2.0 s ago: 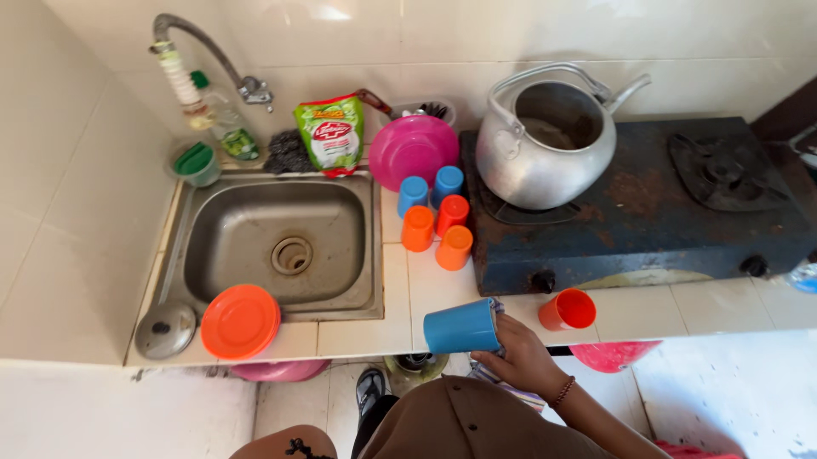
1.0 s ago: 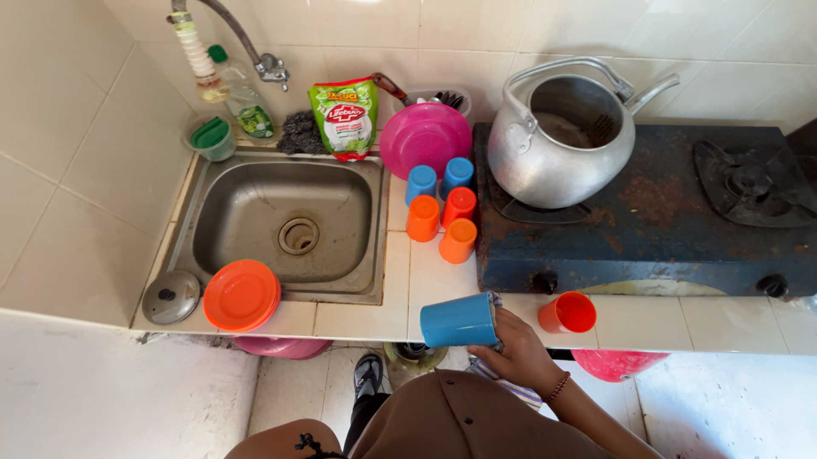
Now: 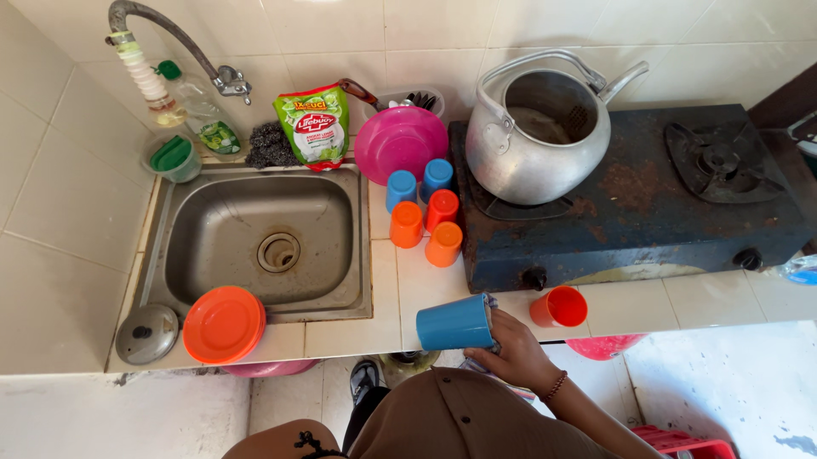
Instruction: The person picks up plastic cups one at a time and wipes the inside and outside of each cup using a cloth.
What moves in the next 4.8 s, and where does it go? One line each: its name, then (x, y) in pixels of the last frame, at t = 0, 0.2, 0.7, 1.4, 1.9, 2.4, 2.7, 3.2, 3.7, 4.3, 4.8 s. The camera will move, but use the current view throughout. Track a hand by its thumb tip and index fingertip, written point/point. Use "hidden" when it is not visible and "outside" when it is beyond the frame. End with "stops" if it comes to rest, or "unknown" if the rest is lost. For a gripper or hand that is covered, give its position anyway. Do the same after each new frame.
blue plastic cup: (453, 324) (445, 320) (424, 320) (426, 316) (404, 323) (398, 324) (407, 324) (423, 323) (424, 308) (405, 329) (390, 315)
gray checkered cloth: (492, 306) (485, 305) (466, 314) (444, 351) (437, 362) (424, 344) (430, 342) (441, 339) (452, 336) (432, 345) (455, 334)
left hand: (394, 314)/(396, 284) (383, 313)/(389, 281) (349, 316)/(368, 281) (413, 306)/(417, 295) (373, 318)/(378, 306) (367, 314)/(374, 305) (374, 306)/(383, 303) (400, 307)/(405, 302) (405, 286)/(408, 275) (411, 304)/(410, 317) (382, 333)/(415, 296)
right hand: (469, 354)/(469, 328) (459, 350)/(461, 327) (431, 351)/(438, 334) (437, 331)/(436, 316) (418, 321)/(413, 315) (413, 340)/(408, 328) (416, 352)/(419, 328) (438, 347)/(439, 326) (424, 343)/(436, 312) (396, 361)/(423, 344) (481, 360)/(476, 339)

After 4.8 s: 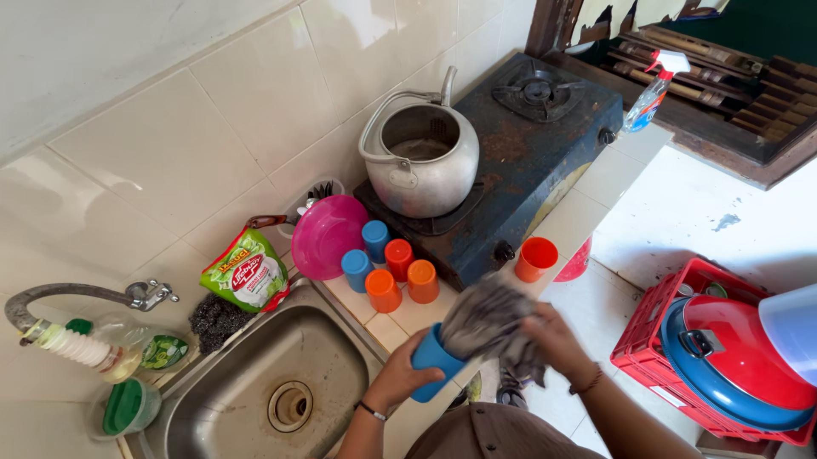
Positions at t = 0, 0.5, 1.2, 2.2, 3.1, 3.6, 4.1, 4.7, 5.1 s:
blue plastic cup: (434, 361) (404, 333) (419, 339) (440, 343) (469, 347) (476, 373) (456, 344) (431, 345) (432, 351)
gray checkered cloth: (492, 325) (459, 367) (457, 338) (459, 306) (466, 299) (475, 321) (472, 313) (470, 336) (471, 336)
left hand: (444, 376)/(436, 331) (402, 338)/(381, 305) (408, 346)/(409, 315) (423, 330)/(430, 314) (437, 349)/(438, 334) (466, 381)/(448, 349) (452, 335)/(411, 321) (404, 352)/(426, 320) (426, 346)/(409, 339)
right hand: (525, 322)/(506, 315) (467, 366)/(452, 329) (437, 355)/(461, 312) (455, 318)/(448, 283) (455, 308)/(445, 299) (477, 330)/(442, 318) (464, 319)/(452, 306) (477, 357)/(480, 372) (483, 362)/(453, 321)

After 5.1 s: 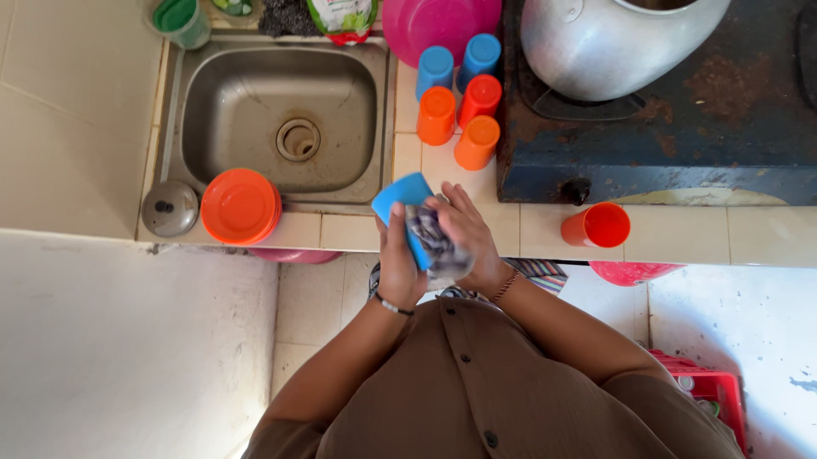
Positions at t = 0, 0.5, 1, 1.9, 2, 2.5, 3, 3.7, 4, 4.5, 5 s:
blue plastic cup: (405, 214) (424, 231) (406, 219) (512, 254) (522, 249) (545, 251) stops
orange plastic cup: (476, 142) (476, 142) (476, 142) (476, 142) (476, 142) (476, 142) (471, 155) (409, 169) (355, 153) (331, 149) (339, 161)
gray checkered cloth: (437, 238) (454, 204) (435, 246) (548, 345) (553, 341) (558, 337) (507, 316) (438, 296) (432, 244) (313, 190) (333, 185)
left hand: (393, 205)/(398, 187) (443, 246)/(396, 184) (402, 242)/(414, 194) (504, 279)/(514, 237) (518, 276)/(523, 234) (539, 278)/(537, 227) (477, 178)/(472, 136) (411, 171)/(410, 124) (349, 139)/(353, 99) (326, 146)/(338, 114) (348, 167)/(356, 126)
right hand: (425, 265)/(434, 213) (468, 209)/(453, 212) (376, 271)/(408, 236) (543, 330)/(555, 306) (547, 329)/(555, 305) (551, 329)/(552, 313) (500, 309)/(504, 295) (437, 282)/(434, 276) (456, 240)/(450, 213) (291, 199)/(285, 147) (334, 198)/(355, 148)

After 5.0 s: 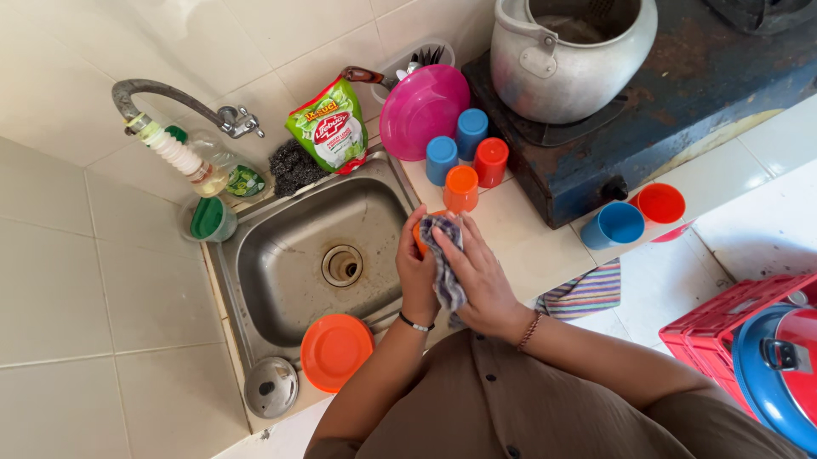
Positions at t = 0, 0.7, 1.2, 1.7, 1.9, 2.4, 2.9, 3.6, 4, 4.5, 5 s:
orange plastic cup: (431, 242) (451, 257) (459, 270) (465, 296) (459, 281) (410, 243) (448, 253) (461, 280) (461, 277) (466, 269) (453, 269)
gray checkered cloth: (446, 261) (474, 255) (492, 279) (476, 267) (493, 261) (451, 276) (487, 228) (523, 269) (517, 264) (507, 279) (494, 297)
left hand: (439, 243)/(425, 208) (430, 243)/(436, 228) (467, 276)/(454, 231) (479, 290)/(459, 242) (444, 281)/(440, 236) (375, 236)/(382, 221) (417, 261)/(437, 242) (442, 290)/(453, 259) (431, 292)/(434, 268) (433, 259)/(443, 246) (423, 250)/(449, 249)
right hand: (450, 273)/(452, 221) (467, 274)/(469, 216) (485, 249)/(468, 257) (486, 280)/(470, 257) (485, 267)/(470, 272) (468, 300)/(452, 262) (489, 280)/(490, 224) (541, 290)/(520, 238) (524, 257)/(508, 243) (483, 301)/(474, 288) (491, 323)/(495, 286)

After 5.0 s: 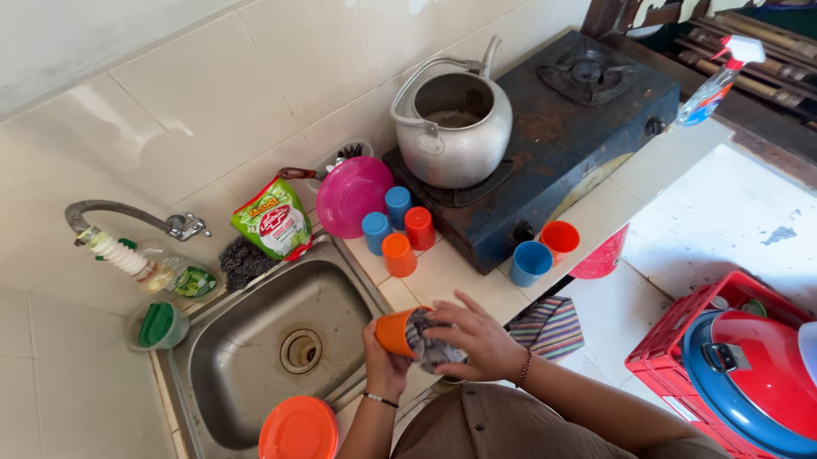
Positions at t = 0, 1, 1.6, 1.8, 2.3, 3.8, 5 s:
orange plastic cup: (403, 333) (479, 339) (501, 368) (491, 359) (505, 371) (459, 356) (396, 289)
gray checkered cloth: (433, 344) (505, 367) (527, 405) (522, 393) (536, 405) (490, 405) (450, 319)
left hand: (371, 319)/(395, 315) (481, 360)/(445, 335) (460, 375)/(462, 354) (457, 363)/(464, 351) (462, 358)/(476, 352) (416, 360)/(426, 344) (394, 293)/(386, 269)
right hand: (436, 371)/(431, 332) (509, 343)/(493, 325) (526, 397)/(517, 376) (527, 384)/(516, 366) (533, 390)/(523, 376) (492, 375)/(480, 361) (433, 324)/(440, 295)

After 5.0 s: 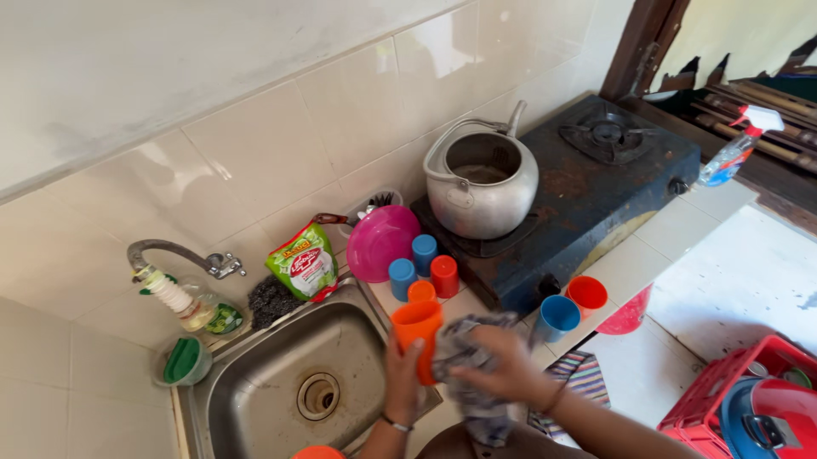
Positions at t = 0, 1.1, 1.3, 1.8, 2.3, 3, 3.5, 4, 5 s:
orange plastic cup: (419, 337) (407, 358) (415, 348) (408, 374) (401, 341) (403, 384) (451, 391) (582, 334) (600, 266)
gray checkered cloth: (475, 370) (441, 367) (441, 381) (440, 389) (437, 358) (426, 381) (473, 392) (618, 372) (619, 287)
left hand: (417, 341)/(409, 316) (402, 359)/(419, 340) (394, 354)/(405, 337) (389, 360)/(418, 352) (377, 348)/(404, 324) (430, 404)/(404, 355) (465, 418)/(455, 363) (610, 364)/(581, 300) (469, 350)/(454, 342)
right hand: (458, 375)/(464, 344) (431, 382)/(433, 338) (437, 359)/(436, 329) (433, 376)/(427, 340) (432, 388)/(431, 336) (435, 457)/(423, 383) (463, 439)/(457, 401) (607, 388)/(599, 354) (616, 297)/(612, 278)

